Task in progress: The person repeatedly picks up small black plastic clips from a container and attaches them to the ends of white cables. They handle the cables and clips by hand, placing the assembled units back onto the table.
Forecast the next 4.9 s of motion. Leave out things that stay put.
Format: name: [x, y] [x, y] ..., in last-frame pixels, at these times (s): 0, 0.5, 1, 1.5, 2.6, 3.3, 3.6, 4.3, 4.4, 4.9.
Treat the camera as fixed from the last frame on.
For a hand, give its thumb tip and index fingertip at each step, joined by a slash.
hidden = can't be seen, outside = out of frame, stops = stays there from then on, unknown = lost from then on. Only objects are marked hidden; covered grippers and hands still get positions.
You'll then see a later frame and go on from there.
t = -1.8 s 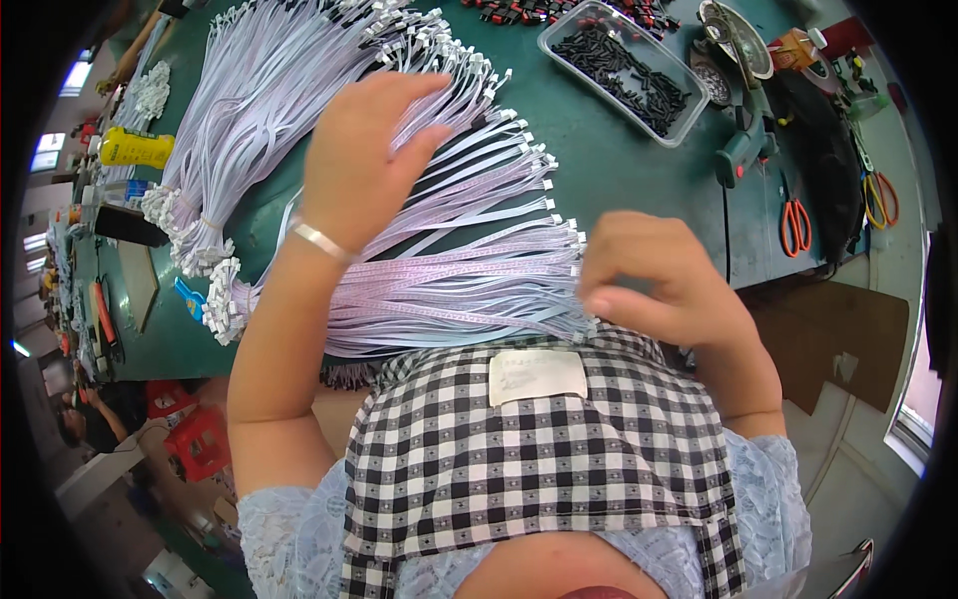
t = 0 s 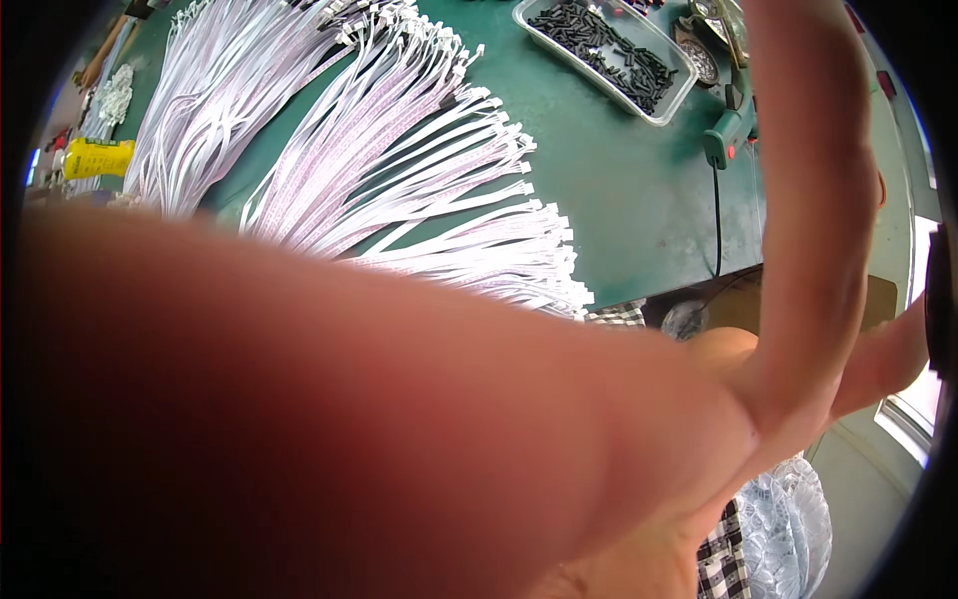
white flat cable with connector: hidden hidden hidden hidden hidden hidden [492, 183] [489, 152] [462, 141] [467, 156]
small black plastic clip: hidden hidden hidden hidden hidden hidden hidden hidden [539, 137] [495, 170]
right hand: [837, 361]/[625, 448] [831, 309]/[644, 400] [862, 227]/[783, 220] [629, 53]/[630, 44] [614, 88]/[610, 78] [623, 93]/[616, 78] [613, 84]/[607, 75] [607, 87]/[602, 76] [558, 143]/[550, 126] [505, 176]/[502, 160]

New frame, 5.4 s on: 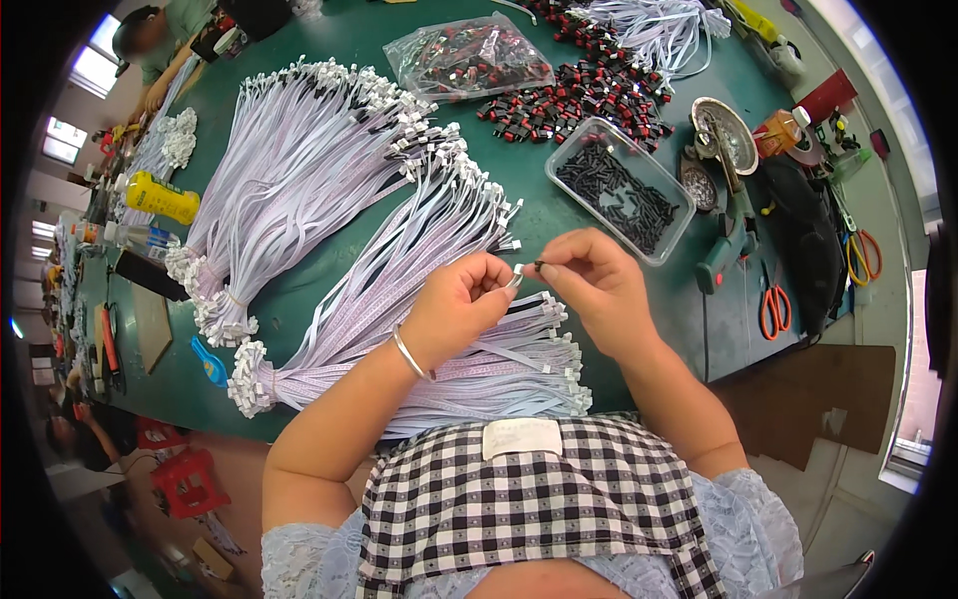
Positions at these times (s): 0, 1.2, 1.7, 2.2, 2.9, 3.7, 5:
white flat cable with connector: [515, 276] [515, 286] [514, 284] [513, 283] [517, 288] [528, 292] [520, 265]
small black plastic clip: [537, 267] [536, 296] [534, 297] [533, 295] [528, 298] [512, 305] hidden
left hand: [512, 293]/[514, 287] [515, 303]/[521, 302] [516, 303]/[522, 296] [518, 303]/[520, 296] [516, 311]/[515, 302] [502, 316]/[503, 277] [527, 310]/[539, 294]
right hand: [548, 271]/[546, 259] [546, 295]/[538, 283] [545, 295]/[539, 286] [544, 297]/[540, 286] [545, 299]/[538, 291] [522, 303]/[512, 253] [615, 229]/[612, 222]

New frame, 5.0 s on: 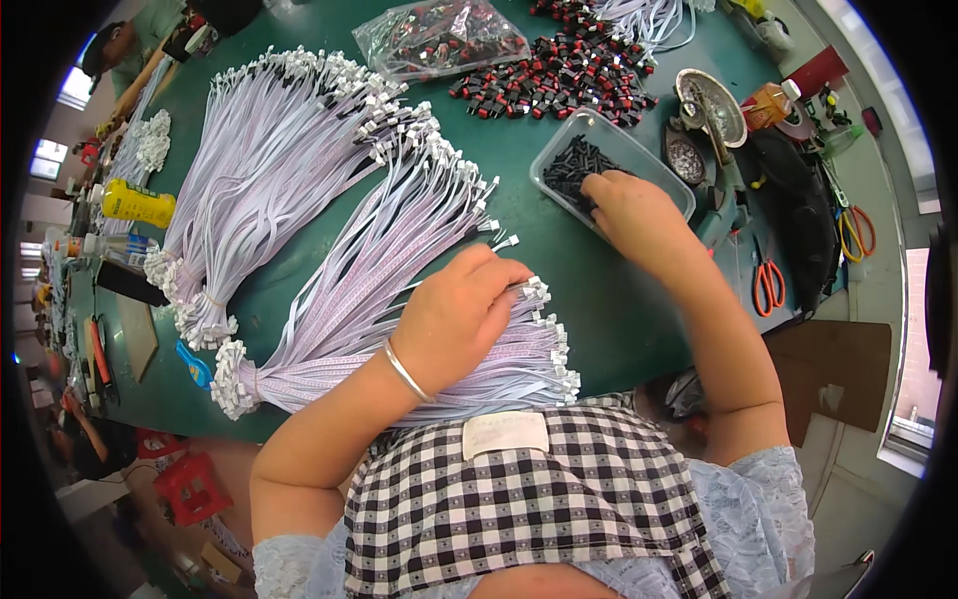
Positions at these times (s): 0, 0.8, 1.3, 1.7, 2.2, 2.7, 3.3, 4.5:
white flat cable with connector: hidden [498, 283] [487, 268] [482, 268] stops
small black plastic clip: hidden hidden hidden hidden [519, 278] [507, 284] [502, 284] [499, 288]
left hand: [508, 294]/[521, 276] [501, 300]/[484, 291] [490, 287]/[481, 287] [487, 284]/[493, 284] [489, 290]/[493, 288] [490, 285]/[493, 289] [486, 282]/[486, 285] [487, 281]/[488, 282]
right hand: [602, 206]/[599, 199] [601, 184]/[604, 164] [608, 179]/[622, 172] [566, 280]/[559, 270] [532, 279]/[527, 273] [518, 283]/[517, 277] stops

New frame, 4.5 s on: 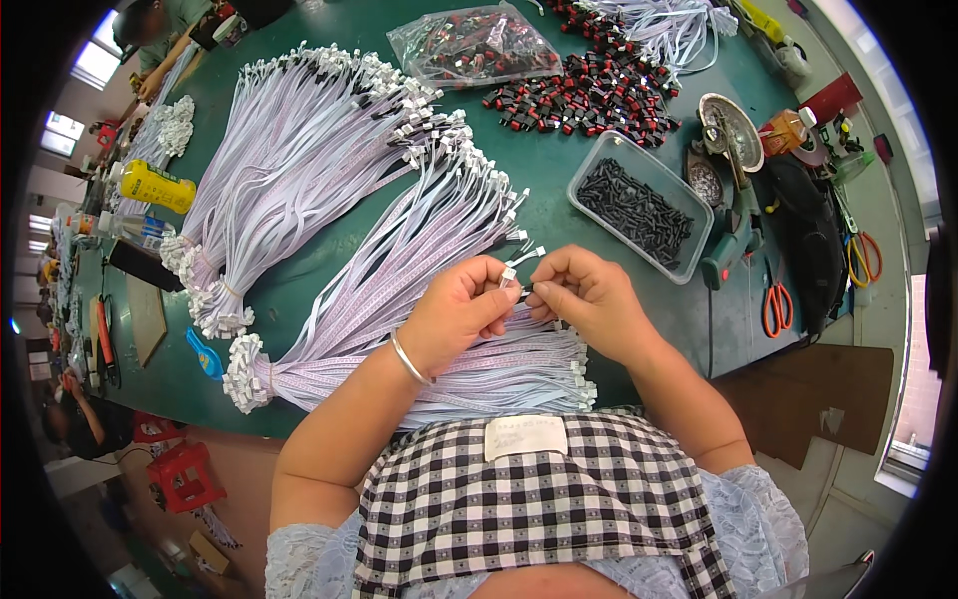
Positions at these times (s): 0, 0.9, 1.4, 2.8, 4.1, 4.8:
white flat cable with connector: [507, 277] [522, 289] [507, 231] hidden hidden hidden
small black plastic clip: [525, 295] [506, 300] hidden hidden hidden hidden
white flat cable with connector: hidden hidden hidden [542, 293] [507, 301] [507, 301]
left hand: [515, 288]/[515, 289] [496, 297]/[498, 268] [479, 239]/[479, 231] [532, 296]/[530, 287] [521, 321]/[521, 317] [522, 320]/[521, 319]
right hand: [539, 288]/[538, 283] [520, 298]/[521, 292] [606, 206]/[603, 185] [608, 289]/[586, 267] [552, 310]/[552, 302] [549, 312]/[552, 305]

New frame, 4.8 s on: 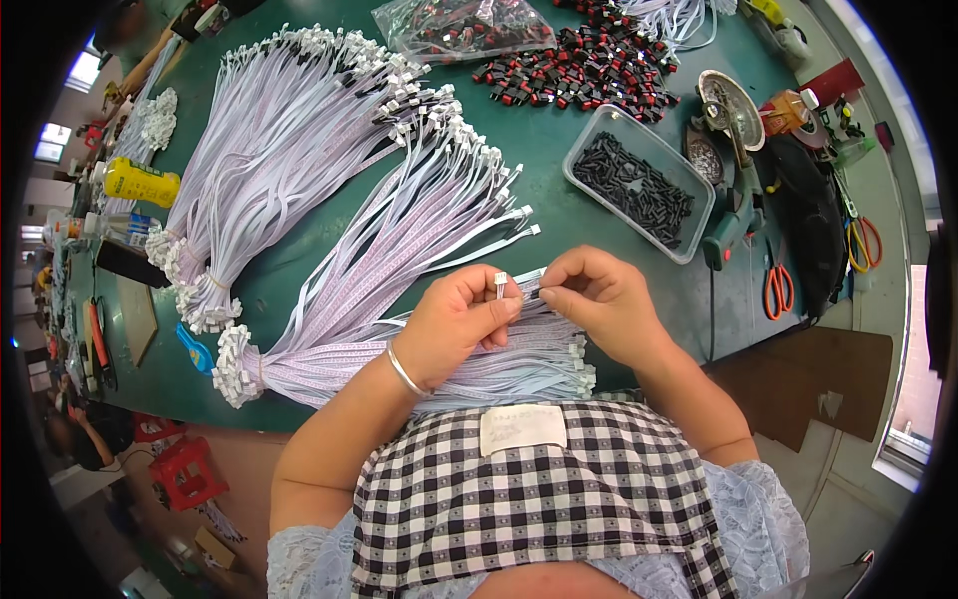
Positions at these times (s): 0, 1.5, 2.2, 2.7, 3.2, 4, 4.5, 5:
white flat cable with connector: [500, 283] [520, 235] hidden hidden hidden hidden hidden hidden
left hand: [516, 302]/[515, 301] [495, 253]/[493, 245] [510, 285]/[525, 272] [498, 285]/[508, 277] [499, 272]/[514, 257] [521, 288]/[523, 283] stops
right hand: [546, 294]/[548, 286] [649, 210]/[645, 190] [639, 197]/[649, 190] [617, 304]/[610, 294] [611, 296]/[599, 285] [592, 311]/[585, 298] [612, 292]/[602, 277] [554, 284]/[551, 268]

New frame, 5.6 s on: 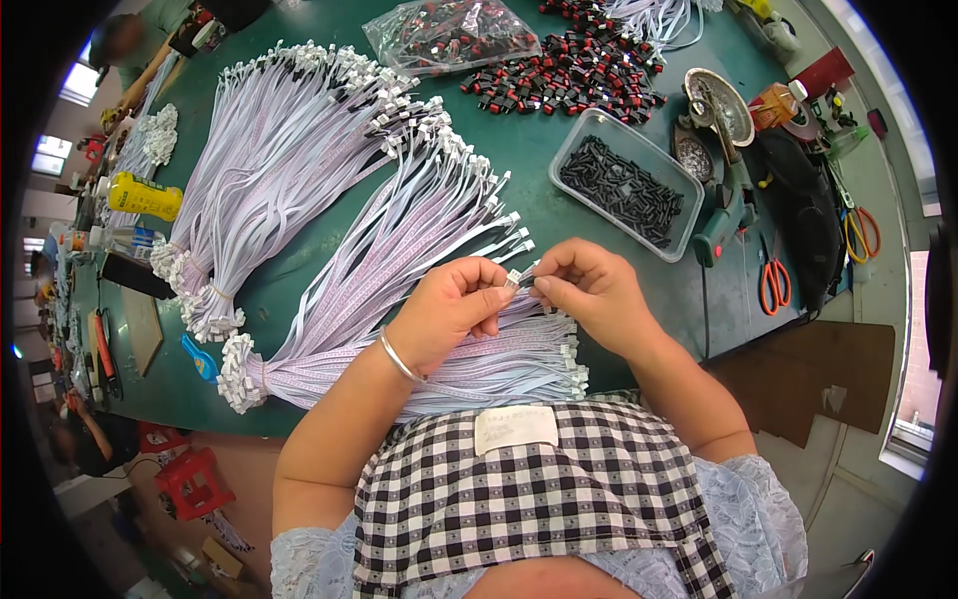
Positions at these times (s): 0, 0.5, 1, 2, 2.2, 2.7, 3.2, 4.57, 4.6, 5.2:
white flat cable with connector: [513, 279] [514, 279] [513, 277] [515, 279] [510, 275] [518, 271] [507, 247] hidden hidden hidden
small black plastic clip: [528, 282] [526, 282] [526, 283] [523, 286] [515, 284] [500, 285] hidden hidden hidden hidden
left hand: [510, 289]/[509, 292] [509, 292]/[512, 292] [508, 291]/[511, 291] [507, 293]/[510, 285] [496, 290]/[505, 273] [494, 283]/[495, 262] [487, 256]/[490, 248] [509, 284]/[507, 276] [509, 285]/[507, 278] [517, 297]/[516, 291]
right hand: [538, 286]/[539, 276] [534, 285]/[536, 280] [535, 286]/[537, 281] [533, 285]/[531, 279] [533, 282]/[530, 278] [508, 293]/[508, 281] [635, 208]/[633, 197] [602, 284]/[593, 274] [603, 284]/[595, 273] [550, 282]/[543, 272]

